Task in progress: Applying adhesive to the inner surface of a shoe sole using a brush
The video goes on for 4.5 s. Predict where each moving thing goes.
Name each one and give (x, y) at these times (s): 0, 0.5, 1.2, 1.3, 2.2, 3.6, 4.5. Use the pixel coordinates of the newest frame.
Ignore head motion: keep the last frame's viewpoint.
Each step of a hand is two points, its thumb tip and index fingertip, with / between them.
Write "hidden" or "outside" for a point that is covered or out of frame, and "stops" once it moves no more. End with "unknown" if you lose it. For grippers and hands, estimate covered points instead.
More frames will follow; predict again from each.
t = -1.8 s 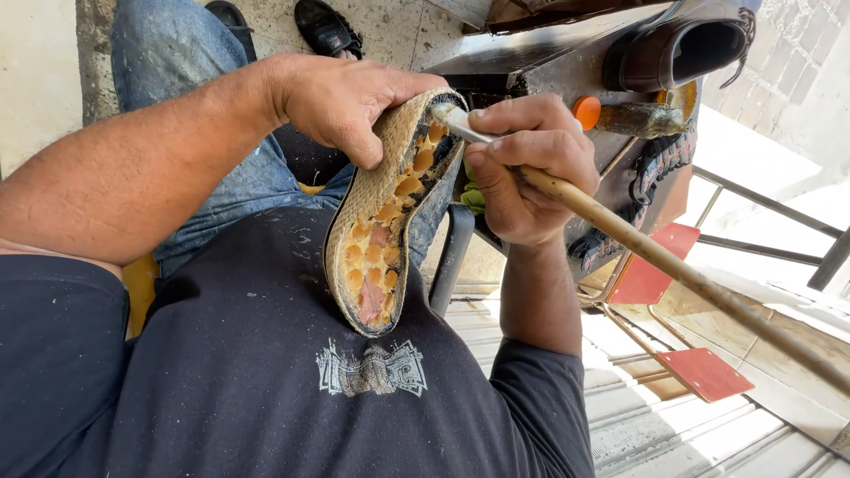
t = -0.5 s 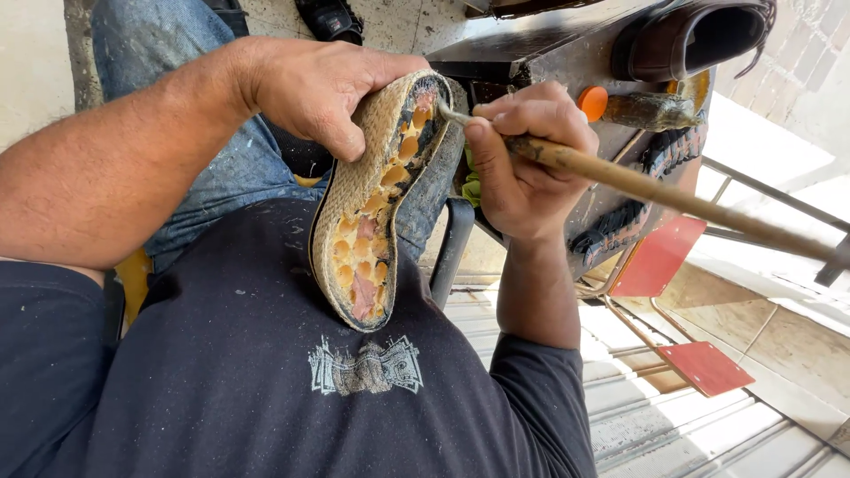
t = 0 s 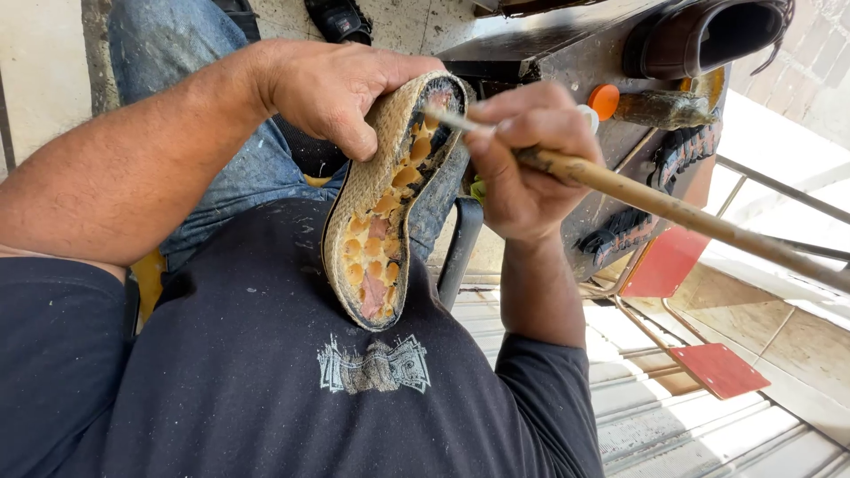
shoe with woven edge and honeycomb sole: (389, 202) (385, 201) (347, 170) (346, 167) (370, 176) (380, 190) (379, 198)
long wooden-handled brush: (651, 202) (657, 219) (706, 203) (696, 197) (645, 221) (643, 195) (615, 244)
left hand: (362, 150)/(419, 123) (359, 149)/(420, 118) (369, 48)/(355, 68) (372, 54)/(403, 69) (406, 57)/(390, 91) (428, 52)/(413, 105) (434, 60)/(406, 107)
right hand: (479, 135)/(501, 148) (473, 118)/(491, 134) (599, 143)/(612, 144) (596, 141)/(606, 143) (668, 193)/(643, 175) (477, 105)/(491, 114) (449, 136)/(464, 146)

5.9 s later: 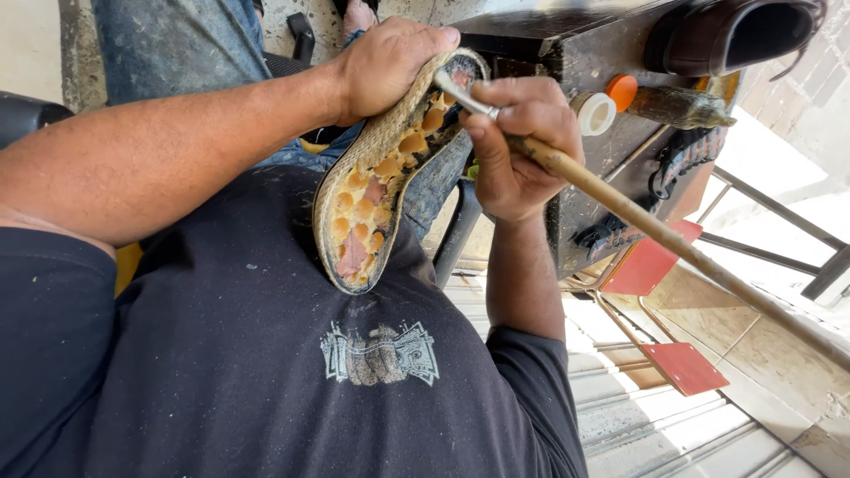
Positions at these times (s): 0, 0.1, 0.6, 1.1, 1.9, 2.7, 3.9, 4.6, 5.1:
shoe with woven edge and honeycomb sole: (388, 170) (386, 164) (385, 161) (384, 165) (382, 171) (354, 134) (389, 133) (383, 144) (378, 145)
long wooden-handled brush: (651, 226) (617, 254) (600, 265) (547, 205) (654, 222) (707, 208) (587, 224) (595, 208) (534, 279)
left hand: (454, 27)/(420, 73) (453, 26)/(426, 77) (443, 29)/(418, 58) (442, 32)/(435, 81) (445, 30)/(424, 86) (413, 30)/(427, 58) (424, 30)/(434, 73) (424, 26)/(428, 81) (418, 37)/(424, 76)
right hand: (476, 117)/(502, 124) (449, 152)/(463, 163) (428, 152)/(444, 160) (422, 161)/(433, 177) (493, 93)/(508, 105) (608, 138)/(626, 138) (433, 170)/(458, 162) (442, 112)/(454, 119) (397, 157)/(406, 170)

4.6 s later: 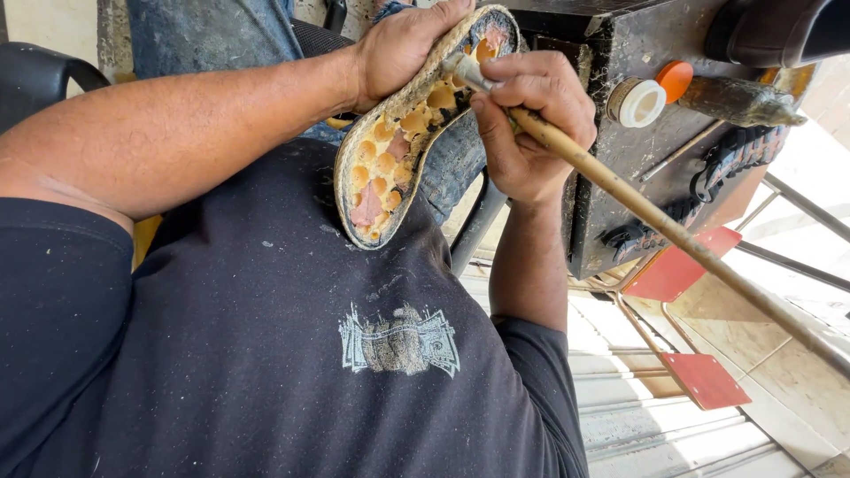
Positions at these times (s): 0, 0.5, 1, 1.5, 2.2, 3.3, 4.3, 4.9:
shoe with woven edge and honeycomb sole: (413, 123) (407, 124) (416, 128) (420, 127) (422, 123) (412, 133) (407, 164) (408, 172)
long wooden-handled brush: (644, 210) (566, 282) (562, 280) (578, 253) (544, 280) (687, 227) (693, 262) (688, 295)
left hand: outside/(466, 57) (460, 8)/(462, 52) (466, 18)/(447, 53) (479, 21)/(452, 51) (482, 14)/(453, 48) (472, 4)/(451, 54) (471, 34)/(445, 83) (476, 46)/(454, 93)
right hand: (481, 91)/(494, 100) (427, 139)/(436, 153) (390, 171)/(405, 175) (398, 171)/(411, 179) (426, 143)/(433, 154) (537, 60)/(553, 80) (551, 141)/(569, 156) (525, 167)/(539, 184)

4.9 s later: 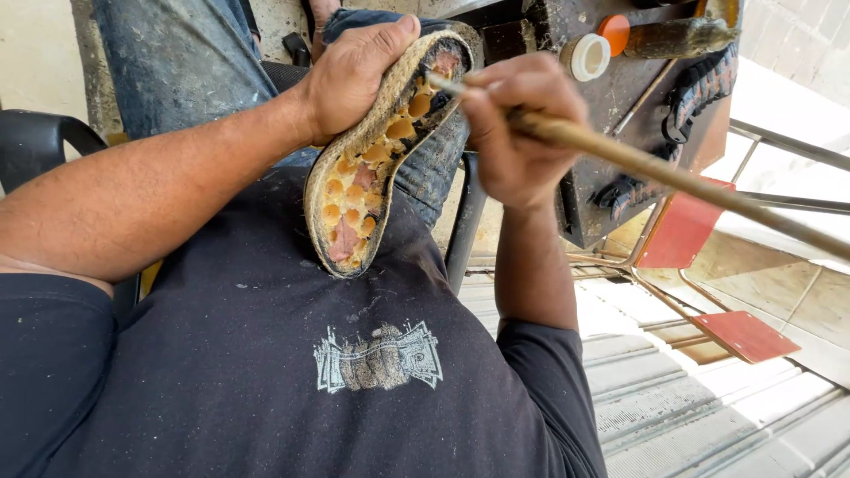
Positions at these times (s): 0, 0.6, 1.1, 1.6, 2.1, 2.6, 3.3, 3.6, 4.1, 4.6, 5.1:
shoe with woven edge and honeycomb sole: (379, 150) (378, 124) (412, 129) (412, 141) (463, 76) (513, 54) (511, 55) (520, 45) (458, 101) (415, 129) (412, 122)
long wooden-handled brush: (651, 167) (623, 190) (726, 131) (682, 140) (722, 148) (657, 131) (603, 173) (656, 165) (620, 190) (565, 171) (508, 211)
left hand: (411, 18)/(404, 68) (400, 19)/(409, 49) (398, 97)/(436, 108) (396, 106)/(413, 121) (428, 26)/(466, 53) (466, 11)/(506, 31) (462, 1)/(510, 22) outside/(510, 13) (426, 61)/(459, 87) (386, 96)/(410, 108) (388, 97)/(413, 106)
right hand: (473, 94)/(490, 107) (457, 155)/(471, 160) (612, 77)/(623, 71) (626, 97)/(642, 95) (766, 137)/(715, 120) (488, 82)/(512, 78) (540, 44)/(560, 55) (502, 68)/(525, 74) (502, 80)/(514, 89) (485, 103)/(492, 109) (418, 114)/(428, 120)

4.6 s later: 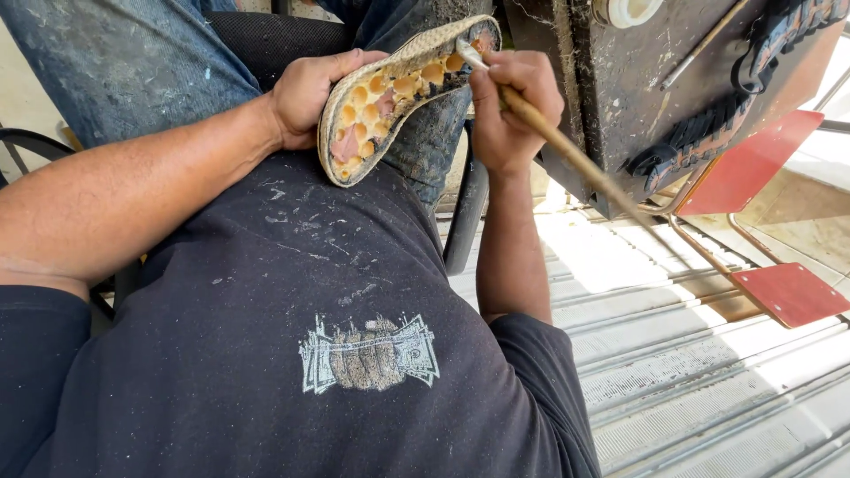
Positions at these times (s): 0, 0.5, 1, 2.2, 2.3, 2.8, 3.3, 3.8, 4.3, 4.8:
shoe with woven edge and honeycomb sole: (401, 90) (397, 83) (398, 81) (394, 78) (396, 82) (400, 85) (395, 80) (410, 68) (410, 61) (415, 55)
long wooden-handled brush: (578, 159) (501, 214) (511, 207) (526, 156) (534, 114) (547, 150) (757, 188) (823, 79) (717, 78) (540, 127)
left hand: (361, 53)/(395, 61) (362, 53)/(398, 59) (361, 51)/(398, 57) (357, 51)/(394, 60) (360, 51)/(397, 60) (363, 53)/(400, 65) (364, 38)/(389, 51) (354, 13)/(407, 66) stops
right hand: (479, 68)/(488, 76) (389, 93)/(402, 100) (398, 87)/(409, 94) (364, 110)/(378, 116) (359, 140)/(376, 134) (359, 159)/(371, 159) (667, 40)/(666, 53) outside (699, 24)/(676, 39) (376, 116)/(394, 106)

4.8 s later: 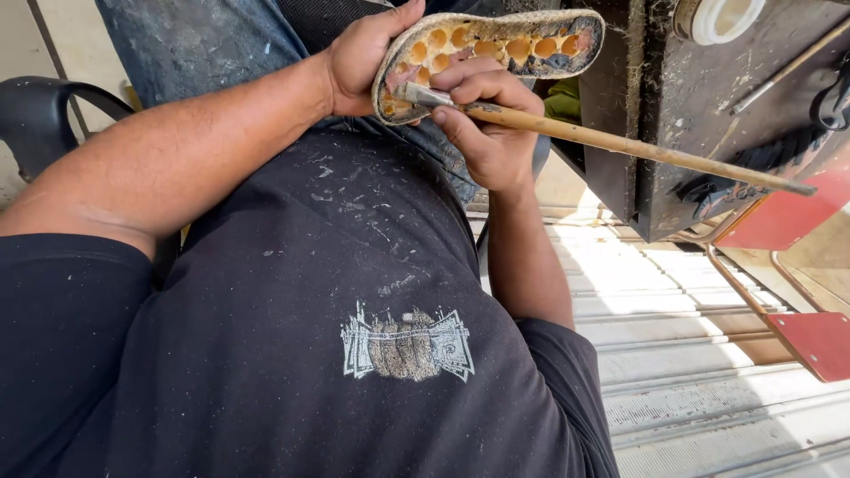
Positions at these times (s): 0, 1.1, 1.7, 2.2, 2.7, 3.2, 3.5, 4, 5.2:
shoe with woven edge and honeycomb sole: (478, 50) (474, 48) (476, 46) (479, 50) (481, 56) (479, 55) (472, 58) (463, 58) (471, 23)
long wooden-handled brush: (604, 141) (584, 164) (544, 143) (591, 173) (607, 144) (569, 210) (682, 195) outside (636, 81)
left hand: outside/(463, 67) (418, 2)/(463, 65) (418, 5)/(464, 66) (418, 10)/(473, 62) (421, 12)/(462, 72) (418, 2)/(473, 64) (412, 5)/(463, 56) outside/(460, 41) outside/(462, 32)
right hand: (434, 110)/(454, 102) (432, 74)/(448, 78) (442, 65)/(454, 77) (463, 63)/(476, 72) (420, 109)/(433, 110) (515, 55)/(524, 66) (585, 56)/(588, 76) (763, 54)/(772, 50) (456, 70)/(482, 56)

